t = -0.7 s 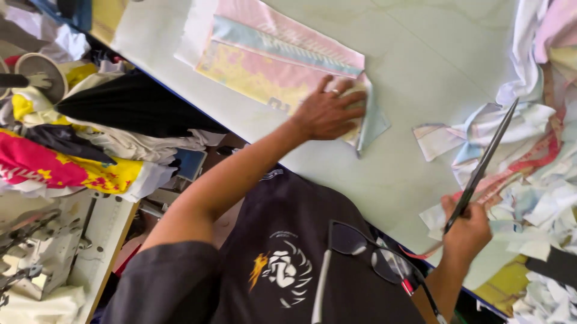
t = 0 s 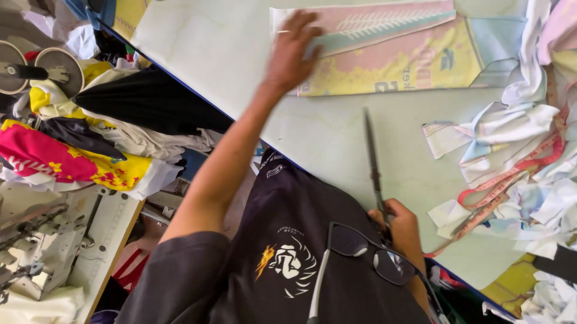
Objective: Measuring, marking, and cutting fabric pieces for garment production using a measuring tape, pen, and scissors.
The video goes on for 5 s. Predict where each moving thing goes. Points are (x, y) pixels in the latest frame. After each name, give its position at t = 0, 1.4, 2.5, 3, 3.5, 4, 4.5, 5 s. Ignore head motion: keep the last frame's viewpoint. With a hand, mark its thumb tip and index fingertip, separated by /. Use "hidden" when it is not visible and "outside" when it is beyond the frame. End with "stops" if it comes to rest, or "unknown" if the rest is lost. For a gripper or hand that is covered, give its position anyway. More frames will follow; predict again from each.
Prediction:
black tailor's scissors: (376, 180) (279, 99) (279, 67) (341, 114) (449, 187) (456, 184) stops
pink, yellow and blue printed jersey panel: (397, 52) (352, 34) (352, 34) (352, 34) (352, 34) (352, 34) (350, 53) (378, 54)
white fabric edge strip: (279, 27) (272, 42) (272, 42) (254, 60) (249, 73) (211, 120) hidden hidden
left hand: (323, 47)/(326, 33) (271, 78)/(268, 43) (270, 81)/(269, 50) (269, 72)/(265, 58) (252, 44)/(248, 36) (199, 112)/(195, 104) (330, 55)/(319, 50) (301, 18)/outside
right hand: (370, 211)/(376, 215) (269, 125)/(287, 143) (272, 89)/(285, 107) (319, 142)/(331, 154) (411, 201)/(440, 200) (441, 80)/(463, 79) (421, 122)/(436, 122) (418, 125)/(445, 117)

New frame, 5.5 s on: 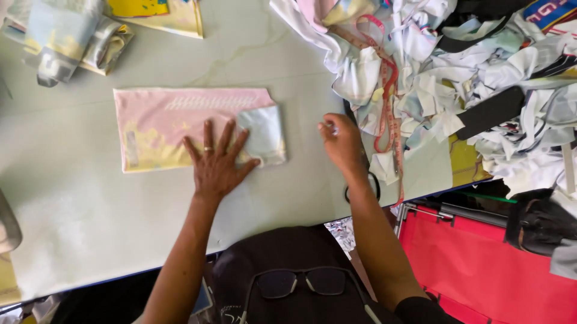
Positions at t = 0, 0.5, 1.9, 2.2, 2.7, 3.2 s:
black tailor's scissors: (362, 157) (362, 157) (362, 157) (362, 144) (389, 134) (391, 144)
pink, yellow and blue printed jersey panel: (198, 128) (187, 38) (182, 52) stops
small yellow, pink and blue fabric piece: (317, 11) (323, 4) (267, 72) (284, 87) (214, 164) (248, 159)
left hand: (254, 160)/(247, 130) (231, 62)/(208, 28) (262, 107)/(255, 104) (275, 105)/(278, 104) (180, 167)/(167, 160) (233, 170)/(228, 155)
right hand: (319, 125)/(324, 118) (320, 24)/(321, 16) unknown

